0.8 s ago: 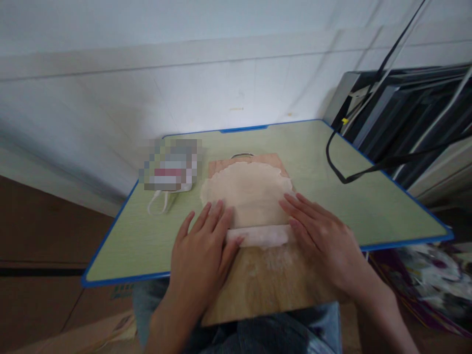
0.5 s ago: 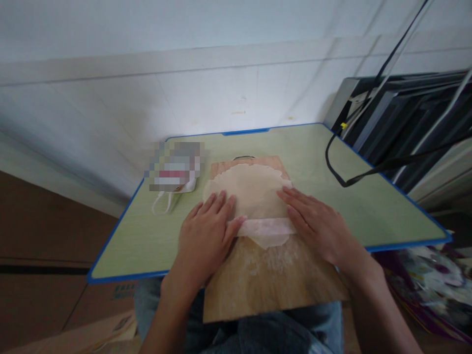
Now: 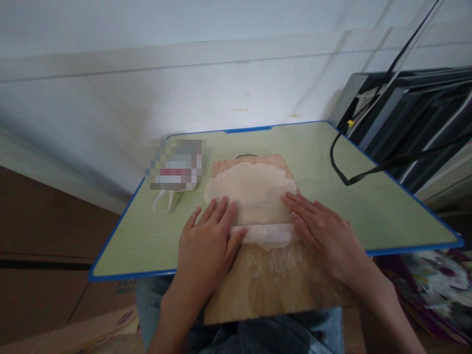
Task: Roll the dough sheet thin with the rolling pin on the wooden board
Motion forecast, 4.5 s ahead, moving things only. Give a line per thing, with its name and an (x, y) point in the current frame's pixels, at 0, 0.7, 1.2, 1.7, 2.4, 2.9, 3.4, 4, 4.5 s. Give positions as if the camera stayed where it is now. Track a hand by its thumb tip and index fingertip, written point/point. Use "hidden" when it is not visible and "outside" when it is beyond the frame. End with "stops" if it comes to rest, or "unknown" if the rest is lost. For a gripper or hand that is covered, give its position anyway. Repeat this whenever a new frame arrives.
wooden rolling pin: (264, 234) (265, 252) (265, 227) (263, 251) (260, 228) (259, 224) (257, 230) (263, 220) (257, 234)
left hand: (241, 225)/(236, 205) (246, 260)/(236, 228) (242, 210)/(237, 198) (240, 257)/(237, 223) (250, 199)/(247, 188) (252, 196)/(248, 185) (250, 205)/(248, 191) (261, 191)/(255, 180) (246, 208)/(247, 195)
right hand: (294, 217)/(281, 201) (302, 244)/(285, 220) (289, 209)/(277, 197) (300, 250)/(284, 229) (292, 242)/(279, 223) (291, 238)/(279, 220) (288, 247)/(276, 227) (290, 239)/(277, 219) (288, 250)/(276, 229)

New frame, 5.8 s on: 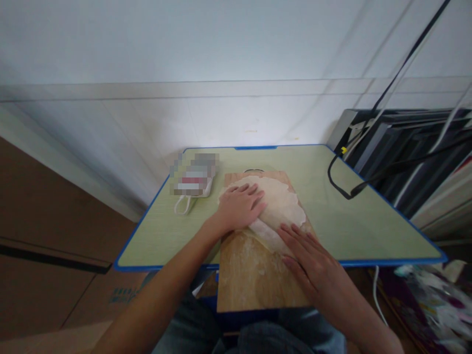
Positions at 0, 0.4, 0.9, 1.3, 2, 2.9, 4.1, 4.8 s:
wooden rolling pin: (265, 233) (260, 245) (266, 237) (260, 244) (261, 243) (273, 231) (267, 238) (268, 241)
left hand: (264, 203)/(263, 195) (247, 220)/(250, 206) (265, 204)/(264, 190) (251, 214)/(252, 203) (256, 210)/(257, 202) (276, 200)/(274, 193) (263, 209)/(261, 200) (261, 212)/(259, 202)
right hand: (284, 258)/(275, 234) (282, 266)/(271, 243) (280, 263)/(274, 234) (281, 268)/(269, 242) (278, 268)/(264, 239) (285, 259)/(277, 230) (285, 261)/(270, 237) (285, 263)/(272, 238)

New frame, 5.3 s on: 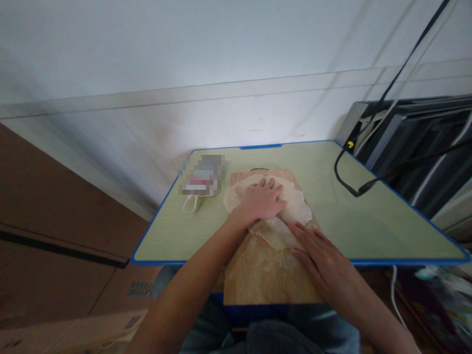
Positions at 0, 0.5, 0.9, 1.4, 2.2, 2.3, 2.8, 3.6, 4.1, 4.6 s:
left hand: (286, 202)/(282, 188) (275, 207)/(274, 198) (285, 202)/(281, 193) (276, 207)/(274, 198) (283, 202)/(279, 196) (283, 202)/(279, 196) (280, 203)/(278, 196) (277, 205)/(276, 198) (278, 205)/(277, 198) (281, 204)/(279, 194)

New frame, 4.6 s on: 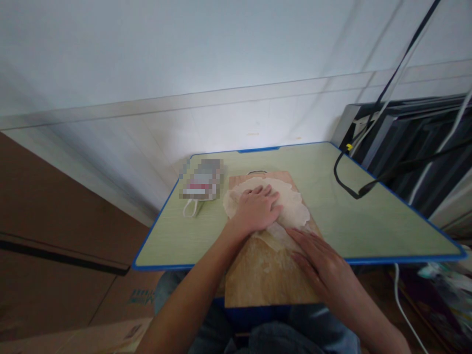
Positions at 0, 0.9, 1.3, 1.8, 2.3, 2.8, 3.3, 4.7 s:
wooden rolling pin: (277, 233) (271, 240) (275, 234) (270, 243) (265, 245) (262, 235) (263, 250) (261, 236)
left hand: (280, 206)/(278, 196) (268, 215)/(268, 206) (276, 207)/(276, 199) (258, 226)/(259, 213) (257, 238)/(254, 223) (260, 241)/(252, 224) (265, 258)/(258, 236) (259, 252)/(249, 226)
right hand: (295, 253)/(285, 234) (293, 259)/(279, 239) (297, 253)/(281, 234) (293, 257)/(279, 241) (286, 244)/(279, 222) (267, 202)/(262, 190) (287, 230)/(275, 212) (257, 204)/(254, 189)

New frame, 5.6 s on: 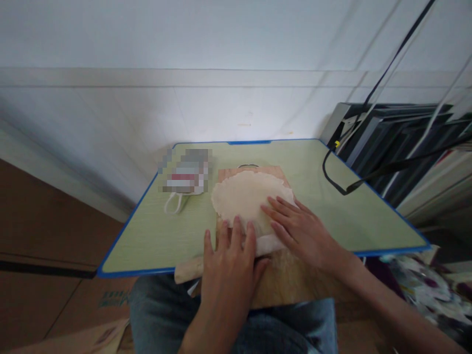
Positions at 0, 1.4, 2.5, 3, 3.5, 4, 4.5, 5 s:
wooden rolling pin: (251, 250) (252, 240) (251, 242) (246, 260) stops
left hand: (260, 255)/(251, 224) (255, 254)/(251, 219) (254, 261)/(253, 221) (237, 196)/(238, 182) (242, 172)/(231, 178) (250, 185)/(246, 191) (237, 187)/(231, 195) (233, 227)/(224, 240)
right hand: (271, 224)/(260, 208) (265, 250)/(256, 222) (269, 249)/(264, 236) (269, 244)/(260, 244) (271, 246)/(260, 244) (272, 246)/(261, 243) stops

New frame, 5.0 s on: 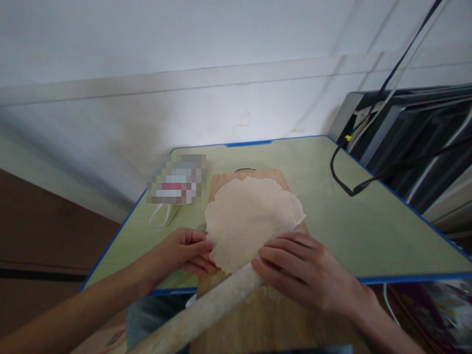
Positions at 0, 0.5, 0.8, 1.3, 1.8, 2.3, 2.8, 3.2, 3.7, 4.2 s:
wooden rolling pin: (235, 289) (232, 256) (242, 241) (242, 227) (247, 205) (266, 237) (266, 227) (275, 240) (265, 240) (283, 250)
flat dough sheet: (252, 221) (243, 214) stops
left hand: (222, 245)/(214, 258) (206, 266)/(207, 267) (232, 263)/(234, 229) (236, 241)/(236, 214) (239, 223)/(246, 202) (261, 296)/(282, 248) (260, 277)/(276, 233) (249, 304)/(286, 263) (243, 266)/(263, 230) (260, 333)/(290, 269)
right hand: (267, 273)/(254, 267) (274, 251)/(262, 241) (270, 241)/(264, 221) (253, 213)/(249, 193) (233, 177)/(231, 173) (277, 216)/(265, 197) (260, 202)/(253, 190) (284, 223)/(271, 202) (280, 217)/(271, 200) (299, 239)/(285, 207)

